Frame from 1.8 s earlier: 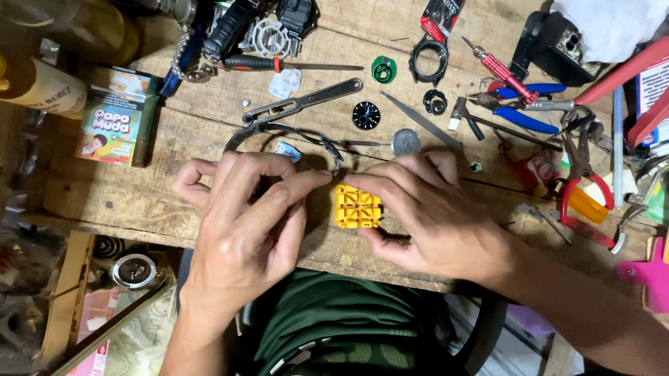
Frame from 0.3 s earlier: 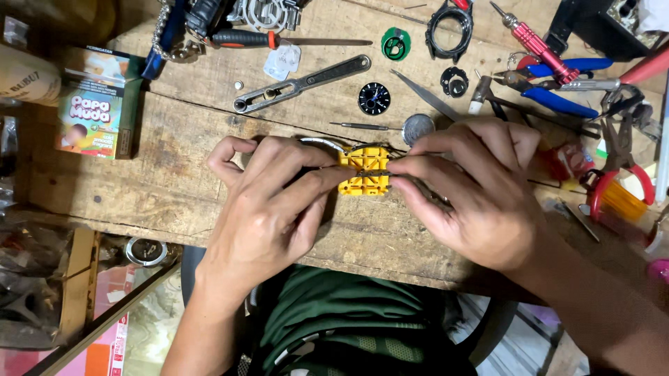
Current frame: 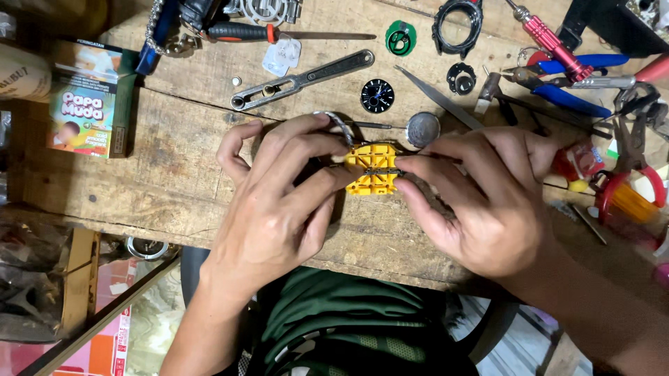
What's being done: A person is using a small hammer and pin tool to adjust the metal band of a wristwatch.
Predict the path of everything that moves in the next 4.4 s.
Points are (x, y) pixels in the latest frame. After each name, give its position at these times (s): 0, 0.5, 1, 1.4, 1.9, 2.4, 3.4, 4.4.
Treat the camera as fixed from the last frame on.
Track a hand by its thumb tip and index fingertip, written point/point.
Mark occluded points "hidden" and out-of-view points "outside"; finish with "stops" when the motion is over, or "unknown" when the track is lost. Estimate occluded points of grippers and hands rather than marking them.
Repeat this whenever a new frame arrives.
yellow plastic watch band holder block: (371, 170) (382, 173) (384, 175) (381, 177) (394, 177) stops
wristwatch with dark metal band: (350, 146) (365, 149) (372, 145) (361, 139) (366, 138) stops
thin steel pin punch: (589, 223) (589, 223) (589, 223) (589, 223) (589, 223) (589, 223) hidden (344, 180)
left hand: (337, 176)/(355, 176) (348, 183)/(364, 179) (349, 193)/(367, 178) (361, 196)/(365, 181) (269, 134)/(274, 131) (265, 124)/(267, 127) (303, 189)/(301, 183) (395, 217)/(411, 191)
right hand: (398, 178)/(404, 165) (416, 152)/(428, 150) (418, 162)/(411, 152) (416, 162)/(413, 146) (584, 115)/(583, 100) (614, 150)/(611, 138) (601, 218)/(603, 213) (492, 204)/(491, 186)

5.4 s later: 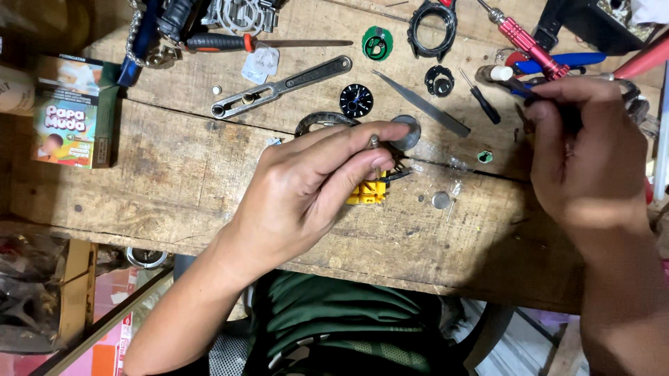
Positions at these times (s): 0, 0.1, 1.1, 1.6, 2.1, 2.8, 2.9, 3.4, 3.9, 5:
small hammer with white nylon tip: (528, 92) (528, 93) (539, 182) (542, 239) (633, 240) (646, 255) (475, 211) (459, 218) (448, 213) (525, 205)
thin steel pin punch: (374, 143) (375, 143) (402, 161) (417, 179) (416, 176) (410, 175) (409, 180) (407, 183) hidden (400, 181)
left hand: (384, 167)/(400, 129) (384, 166)/(401, 128) (402, 192)/(412, 165) (404, 208)/(418, 182) (405, 205)/(418, 178) (405, 206)/(417, 182) (400, 205)/(412, 180) (393, 205)/(406, 183) (391, 205)/(406, 182) (389, 210)/(406, 188)
right hand: (541, 110)/(553, 89) (543, 111)/(552, 92) (544, 183)/(543, 158) (547, 232)/(533, 202) (573, 238)/(546, 214) (577, 250)/(599, 301) (553, 259)/(555, 273) (537, 269)/(519, 230) (503, 252)/(488, 225) (534, 231)/(530, 211)

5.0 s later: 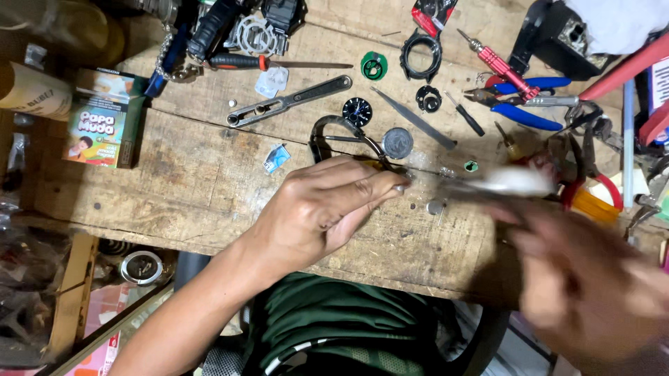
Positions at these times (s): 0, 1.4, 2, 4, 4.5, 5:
small hammer with white nylon tip: (512, 204) (452, 159) (450, 162) (628, 255) (452, 192) (568, 184)
thin steel pin punch: (398, 188) (341, 152) (351, 154) (383, 179) (378, 174) (377, 166)
left hand: (390, 197)/(406, 176) (352, 169)/(358, 150) (360, 173)/(366, 152) (370, 190)/(375, 166) (369, 183)/(374, 164) (376, 185)/(378, 166)
right hand: (521, 228)/(517, 210) (444, 176)/(437, 169) (445, 180)/(439, 171) (531, 257)/(558, 274) (520, 212)/(521, 211) (563, 214)/(537, 204)

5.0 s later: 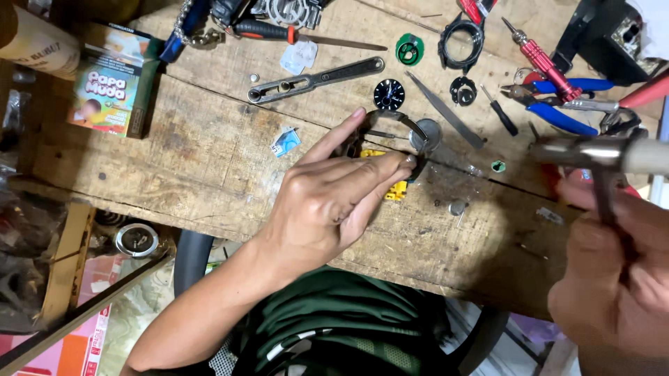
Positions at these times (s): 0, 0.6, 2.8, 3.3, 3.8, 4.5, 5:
wristwatch with dark metal band: (389, 141) (387, 141) (381, 141) (379, 145) (382, 141) (375, 143) (379, 149)
small hammer with white nylon tip: (606, 198) (535, 179) (487, 205) (471, 196) (549, 131) (492, 118) (492, 118)
thin steel pin punch: (408, 164) (399, 145) (407, 183) (404, 190) (400, 167) (320, 138) (296, 153)
left hand: (403, 184)/(411, 165) (396, 174)/(405, 141) (391, 193)/(406, 171) (387, 198)/(402, 177) (391, 185)/(402, 162) (310, 155)/(309, 124) (347, 182)/(340, 140)
right hand: (599, 229)/(568, 216) (545, 202)/(528, 179) (589, 255)/(557, 234) (538, 224)/(538, 221) (568, 170)/(559, 150) (460, 171)/(475, 150) (405, 195)/(414, 177)

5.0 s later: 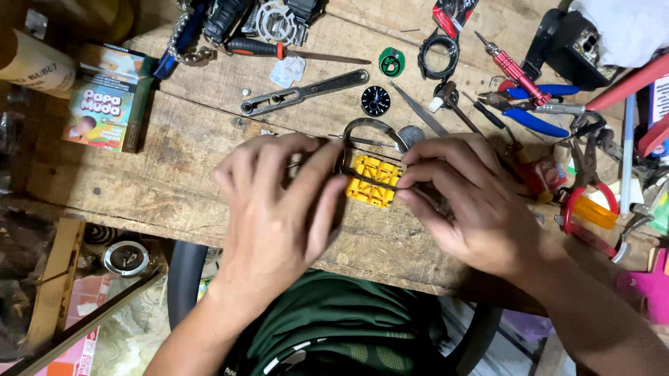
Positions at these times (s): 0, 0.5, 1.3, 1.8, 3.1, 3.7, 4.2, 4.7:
yellow plastic watch band holder block: (372, 182) (372, 182) (379, 184) (383, 183) (374, 174) (378, 171) (400, 173) (400, 173)
wristwatch with dark metal band: (373, 154) (386, 150) (378, 158) (383, 155) (381, 154) (379, 153) (391, 148) (391, 148)
thin steel pin punch: (296, 160) hidden hidden hidden (338, 172) (342, 180) (344, 150) (386, 157)
left hand: (344, 185)/(337, 147) (389, 189)/(398, 169) (354, 193)/(379, 177) (358, 187)/(380, 170) (349, 179)/(354, 142) (351, 175)/(349, 174) (348, 159)/(378, 134) (410, 178)/(419, 139)
right hand: (399, 196)/(407, 179) (434, 167)/(419, 157) (411, 197)/(415, 190) (403, 202)/(410, 194) (392, 195)/(400, 187) (392, 196)/(396, 176) (414, 183)/(433, 160) (496, 151)/(503, 133)

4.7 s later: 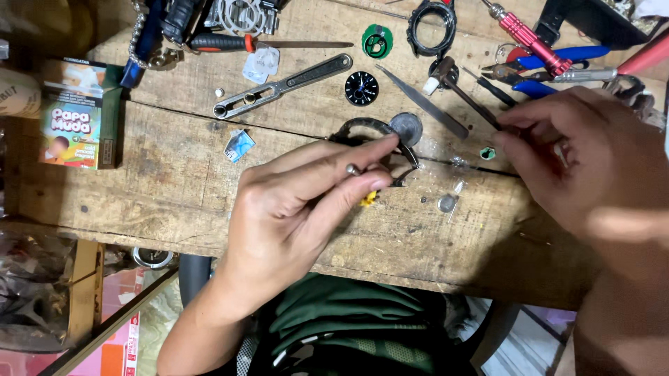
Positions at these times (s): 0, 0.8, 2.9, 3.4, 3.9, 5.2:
wristwatch with dark metal band: (374, 149) (374, 149) (361, 156) (358, 153) (359, 146) (349, 145)
small hammer with white nylon tip: (478, 107) (480, 106) (481, 217) (479, 206) (559, 127) hidden
thin steel pin punch: (353, 170) (364, 164) (395, 204) (389, 207) (379, 183) hidden
left hand: (382, 193)/(389, 148) (388, 181)/(398, 160) (394, 215)/(405, 190) (388, 218)/(399, 194) (392, 211)/(401, 175) (298, 201)/(293, 163)
right hand: (500, 138)/(509, 116) (497, 144)/(508, 112) (630, 258)/(640, 257) (533, 273)/(533, 267) (586, 184)/(602, 164) (403, 186)/(383, 176)

